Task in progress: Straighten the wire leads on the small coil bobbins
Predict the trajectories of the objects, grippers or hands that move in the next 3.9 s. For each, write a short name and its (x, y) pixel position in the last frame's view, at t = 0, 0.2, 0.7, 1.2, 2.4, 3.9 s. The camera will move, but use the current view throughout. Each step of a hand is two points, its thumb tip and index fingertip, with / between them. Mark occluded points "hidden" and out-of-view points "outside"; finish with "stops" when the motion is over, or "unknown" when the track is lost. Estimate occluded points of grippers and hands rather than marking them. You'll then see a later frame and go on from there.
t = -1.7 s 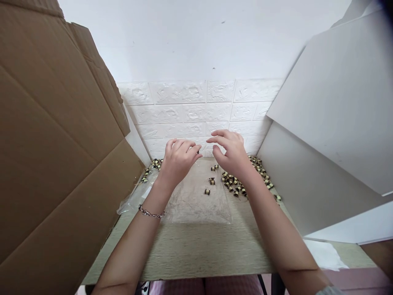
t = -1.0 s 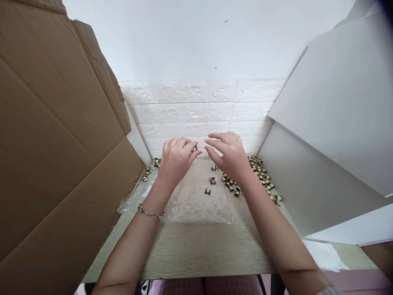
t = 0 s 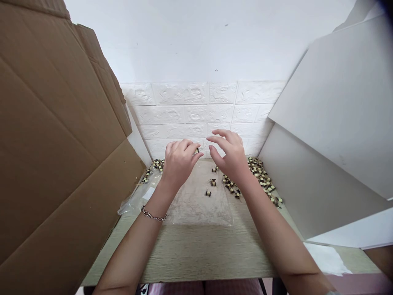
small yellow and black coil bobbin: (196, 151) (199, 152) (199, 153) (194, 152) (206, 151) (205, 153)
left hand: (202, 154)/(200, 147) (203, 156)/(201, 149) (203, 155)/(201, 152) (201, 154)/(197, 149) (209, 155)/(211, 151) (208, 150)/(211, 155)
right hand: (212, 146)/(207, 139) (211, 148)/(204, 141) (207, 151)/(201, 151) (206, 151)/(202, 152) (210, 150)/(208, 151) (210, 152)/(209, 154)

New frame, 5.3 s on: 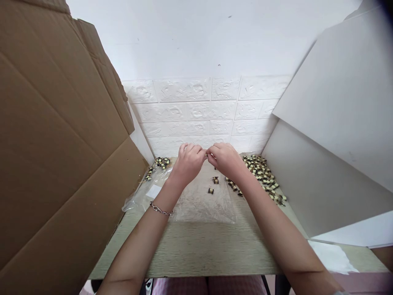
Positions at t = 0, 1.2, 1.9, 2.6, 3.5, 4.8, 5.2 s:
small yellow and black coil bobbin: (207, 153) (209, 152) (208, 152) (206, 150) (202, 143) (211, 152) (209, 151)
left hand: (207, 157)/(205, 157) (209, 150)/(212, 158) (209, 148)/(211, 155) (207, 146)/(210, 152) (206, 145)/(205, 143) (212, 154)/(216, 156) (209, 149)/(213, 154)
right hand: (210, 154)/(210, 157) (213, 149)/(209, 151) (211, 148)/(208, 150) (211, 148)/(209, 151) (211, 147)/(208, 148) (214, 151)/(210, 154) (215, 148)/(211, 149)

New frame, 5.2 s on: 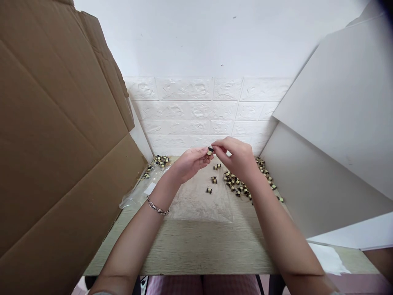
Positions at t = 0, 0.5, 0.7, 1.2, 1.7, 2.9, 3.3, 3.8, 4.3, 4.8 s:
small yellow and black coil bobbin: (210, 151) (209, 150) (208, 150) (209, 150) (209, 151) (210, 152) (211, 152) (206, 149) (202, 145) (206, 148)
left hand: (210, 148)/(214, 154) (209, 146)/(213, 152) (209, 146)/(213, 152) (209, 148)/(214, 150) (210, 147)/(212, 152) (209, 146)/(212, 154) (211, 147)/(213, 157) (208, 145)/(212, 146) (207, 149)/(205, 142) (209, 152)/(209, 144)
right hand: (216, 148)/(212, 148) (214, 149)/(210, 150) (213, 149)/(209, 151) (215, 150)/(211, 149) (214, 149)/(208, 150) (215, 151)/(211, 152) (215, 152)/(213, 153) (212, 150)/(209, 151) (208, 150)/(206, 151) (212, 145)/(211, 147)

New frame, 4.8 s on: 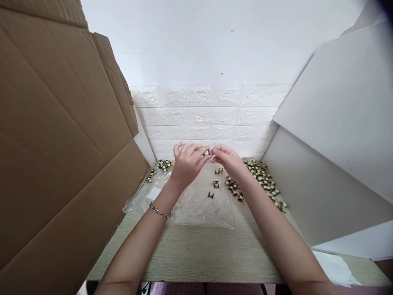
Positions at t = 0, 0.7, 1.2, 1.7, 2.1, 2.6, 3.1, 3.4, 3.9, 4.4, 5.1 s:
right hand: (213, 150)/(212, 152) (222, 147)/(215, 146) (222, 148)/(215, 147) (225, 149)/(217, 147) (223, 150)/(215, 147) (220, 153)/(212, 151) (221, 153)/(214, 151) (224, 152)/(216, 149) (229, 152)/(218, 151) (226, 154)/(216, 153) (216, 154)/(210, 154)

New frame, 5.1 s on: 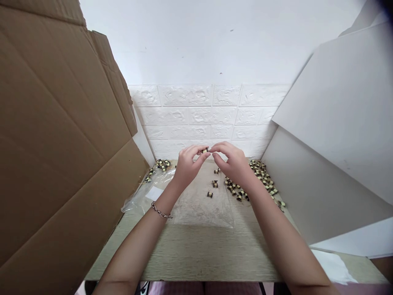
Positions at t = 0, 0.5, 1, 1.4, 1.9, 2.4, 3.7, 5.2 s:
small yellow and black coil bobbin: (205, 151) (207, 154) (210, 156) (212, 156) (211, 156) (211, 157) (211, 161) (211, 156)
left hand: (210, 154)/(209, 148) (206, 149)/(211, 154) (208, 152)/(212, 157) (210, 153)/(215, 155) (211, 151)/(213, 157) (211, 151)/(213, 159) (212, 155)/(214, 161) (211, 152)/(214, 157)
right hand: (214, 154)/(209, 154) (213, 153)/(210, 153) (216, 153)/(213, 154) (224, 150)/(222, 154) (217, 156)/(211, 156) (216, 156)/(211, 158) (215, 158)/(212, 161) (219, 157)/(215, 158)

